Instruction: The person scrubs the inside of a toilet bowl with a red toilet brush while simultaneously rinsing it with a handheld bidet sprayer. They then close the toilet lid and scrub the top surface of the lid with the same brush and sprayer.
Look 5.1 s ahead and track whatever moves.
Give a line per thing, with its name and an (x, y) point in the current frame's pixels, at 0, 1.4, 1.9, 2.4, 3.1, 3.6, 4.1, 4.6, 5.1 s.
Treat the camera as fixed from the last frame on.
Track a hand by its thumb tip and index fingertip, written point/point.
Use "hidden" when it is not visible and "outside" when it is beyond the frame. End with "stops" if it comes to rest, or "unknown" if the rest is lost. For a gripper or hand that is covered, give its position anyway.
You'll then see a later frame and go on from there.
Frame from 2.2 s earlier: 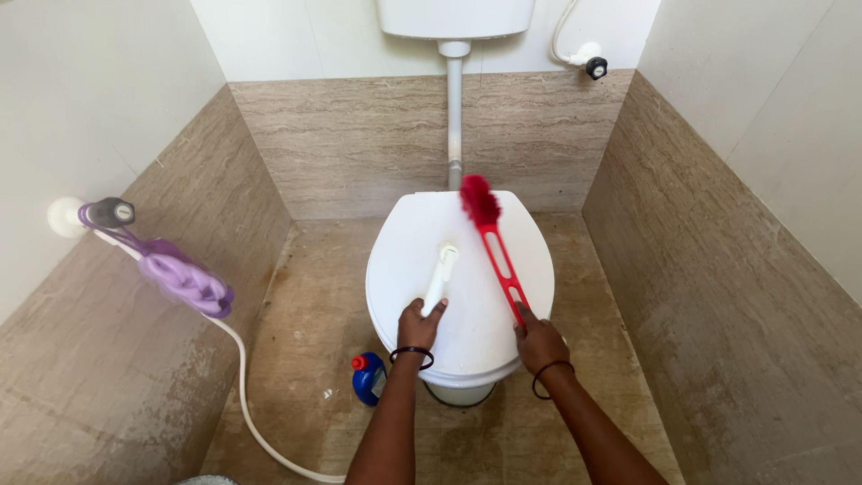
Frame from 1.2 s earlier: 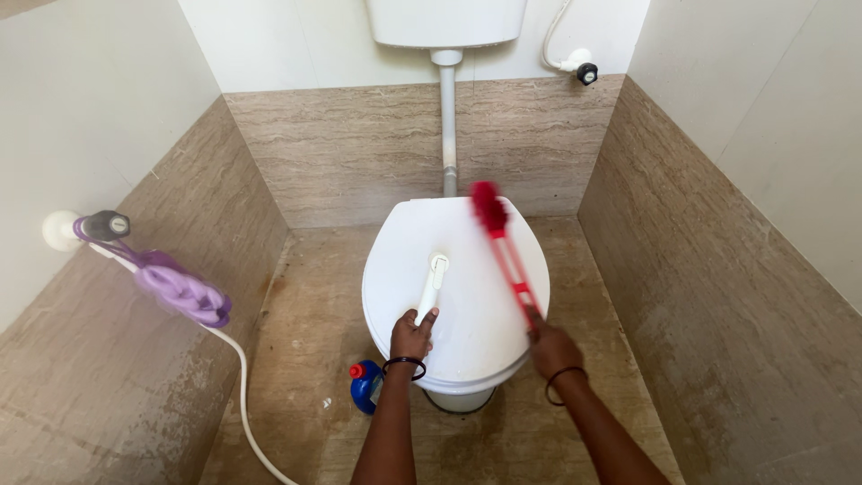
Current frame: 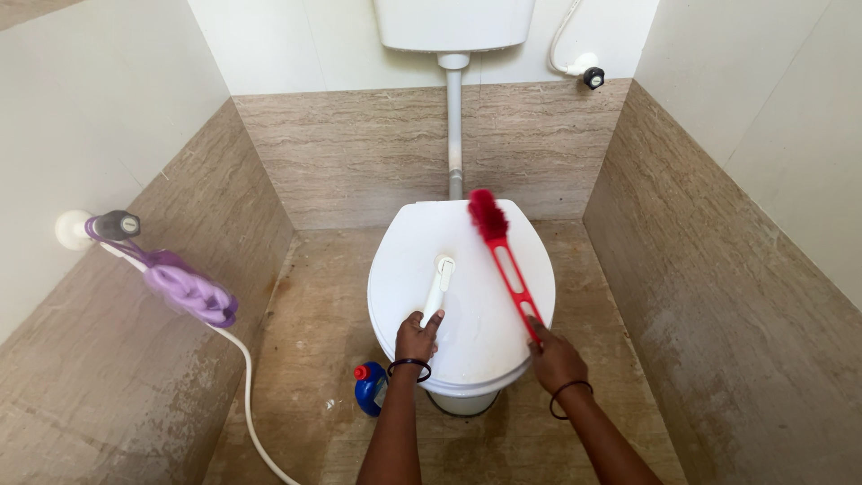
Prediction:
red toilet brush: (509, 271) (473, 290) (447, 295) (461, 276) (431, 306) (418, 284) (470, 267) (482, 265) (524, 250)
right hand: (531, 342)/(530, 319) (523, 357)/(517, 333) (494, 351)/(487, 326) (504, 330)/(496, 308) (505, 335)/(495, 322) (468, 324)/(466, 311) (515, 317)/(514, 302) (519, 323)/(519, 309) (535, 305)/(538, 295)

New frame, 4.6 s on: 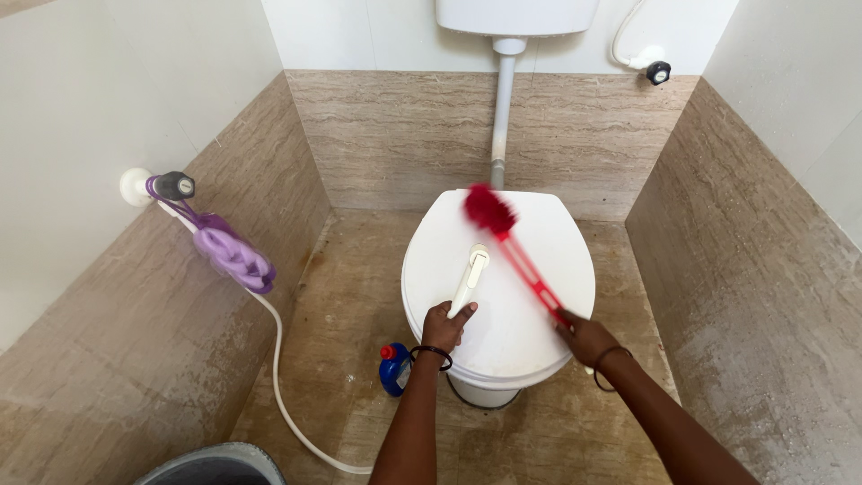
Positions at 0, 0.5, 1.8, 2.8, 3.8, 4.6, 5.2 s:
red toilet brush: (521, 261) (566, 250) (505, 287) (506, 273) (499, 285) (507, 299) (508, 300)
right hand: (554, 324)/(555, 310) (573, 308)/(576, 298) (562, 348)/(562, 333) (533, 337)/(543, 310) (531, 343)/(543, 315) (544, 364)/(553, 336) (553, 364)/(561, 336)

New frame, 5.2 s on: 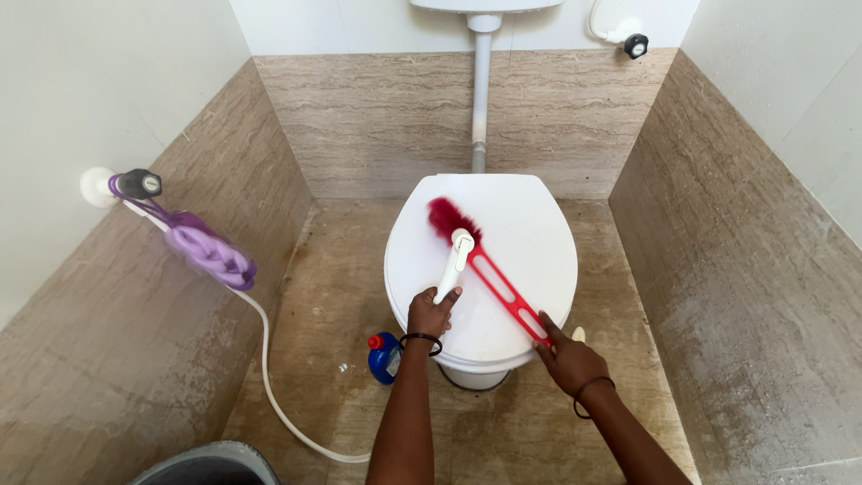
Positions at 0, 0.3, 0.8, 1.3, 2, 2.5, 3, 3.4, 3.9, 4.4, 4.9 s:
red toilet brush: (494, 282) (569, 250) (517, 267) (487, 267) (506, 249) (491, 256) (503, 247) (487, 257) (483, 268) (485, 275) (519, 265)
right hand: (541, 343)/(548, 314) (582, 316)/(602, 295) (556, 332)/(566, 305) (524, 328)/(534, 300) (520, 311)/(538, 289) (516, 319)/(531, 291) (521, 308)/(537, 286) (517, 317)/(529, 289) (528, 318)/(534, 290) (526, 333)/(534, 306) (548, 331)/(561, 307)

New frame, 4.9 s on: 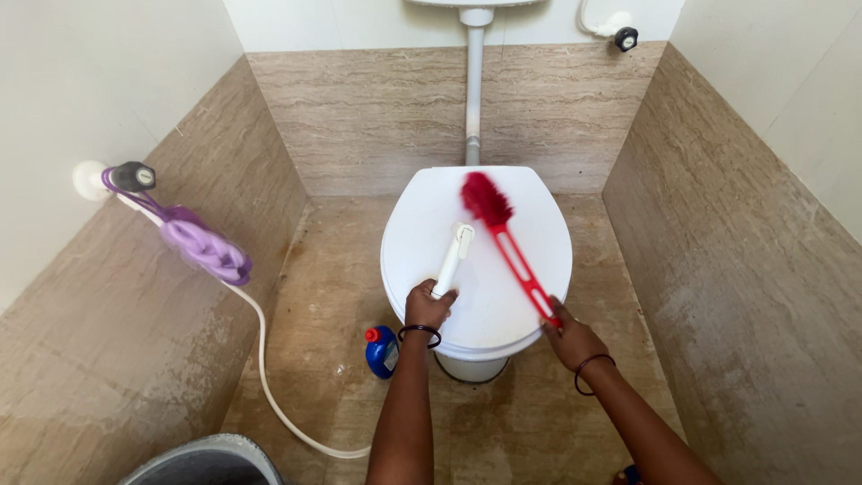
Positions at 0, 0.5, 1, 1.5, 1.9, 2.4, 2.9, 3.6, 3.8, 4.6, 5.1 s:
red toilet brush: (513, 257) (526, 244) (498, 242) (503, 266) (493, 288) (506, 262) (506, 259) (502, 266) (487, 305) (494, 330) (594, 210)
left hand: (456, 292)/(448, 294) (459, 290)/(445, 287) (454, 282)/(446, 293) (450, 286)/(446, 297) (452, 286)/(447, 298) (448, 289)/(446, 295) (449, 288)/(446, 295) (443, 296)/(446, 294) (433, 297)/(436, 290) (448, 284)/(443, 298) (455, 290)/(446, 299)
right hand: (542, 322)/(555, 298) (551, 303)/(565, 281) (516, 305)/(524, 287) (480, 314)/(478, 309) (469, 337)/(463, 332) (438, 319)/(448, 282) (479, 289)/(466, 262) (434, 310)/(447, 303) (401, 354)/(417, 339) (403, 420)/(446, 395) (630, 171)/(640, 165)

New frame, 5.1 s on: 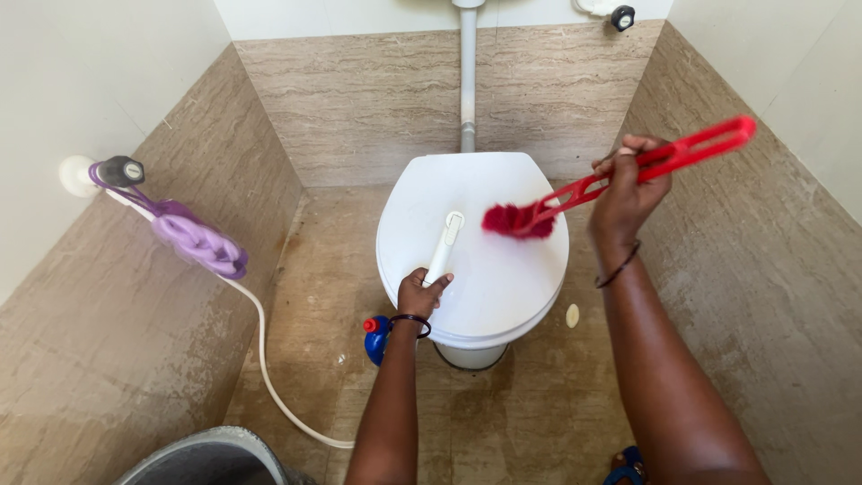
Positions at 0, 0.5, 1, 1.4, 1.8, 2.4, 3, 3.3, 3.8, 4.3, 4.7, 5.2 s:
red toilet brush: (587, 190) (517, 248) (507, 259) (513, 250) (530, 262) (534, 207) (547, 226) (544, 220) (572, 192) (541, 189) (508, 224) (484, 258)
white handheld bidet sprayer: (443, 247) (454, 211) (429, 182) (433, 192) (432, 199) (431, 203) (421, 208) (411, 195) (409, 204) (418, 218) (424, 237) (440, 255)
left hand: (451, 275)/(442, 284) (451, 234)/(438, 248) (421, 211)/(404, 198) (424, 219)/(410, 211) (425, 222)/(411, 216) (425, 226)/(414, 223) (416, 227)/(400, 239) (406, 216)/(397, 236) (403, 223)/(397, 245) (419, 239)/(413, 259) (428, 261)/(424, 276) (442, 281)/(438, 294)
right hand: (623, 149)/(633, 143) (600, 221)/(592, 224) (585, 224)/(577, 228) (583, 193)/(571, 201) (594, 203)/(587, 209) (621, 191)/(613, 195) (632, 178)/(628, 182) (642, 178)/(633, 181) (660, 180)/(646, 185) (622, 197)/(614, 203) (630, 194)/(616, 212) (624, 221)/(621, 234)

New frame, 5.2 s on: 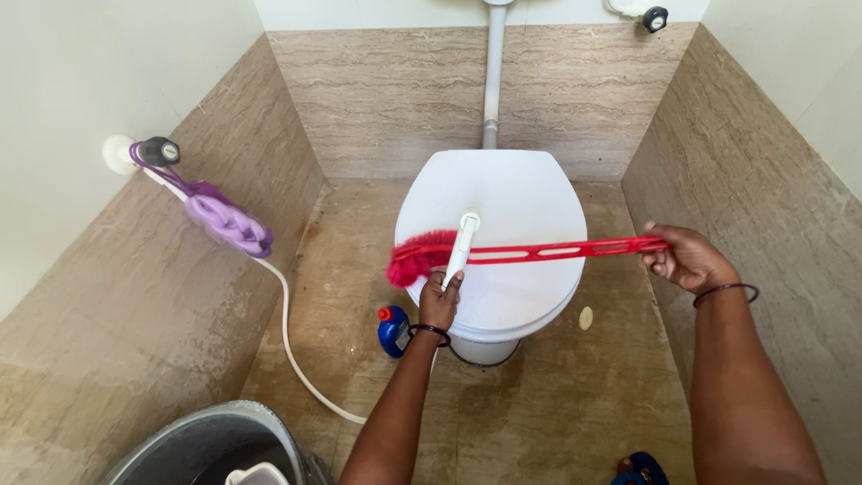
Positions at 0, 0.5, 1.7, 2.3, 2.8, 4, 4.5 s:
red toilet brush: (504, 253) (472, 260) (501, 218) (473, 223) (476, 214) (519, 201) (494, 205)
left hand: (461, 273)/(456, 286) (463, 271)/(456, 285) (475, 285)/(455, 282) stops
right hand: (650, 223)/(646, 235) (567, 292)/(578, 297) (558, 284)/(575, 263) (520, 292)/(519, 269) (513, 291)/(516, 267) (522, 279)/(534, 254) (515, 282)/(521, 257)

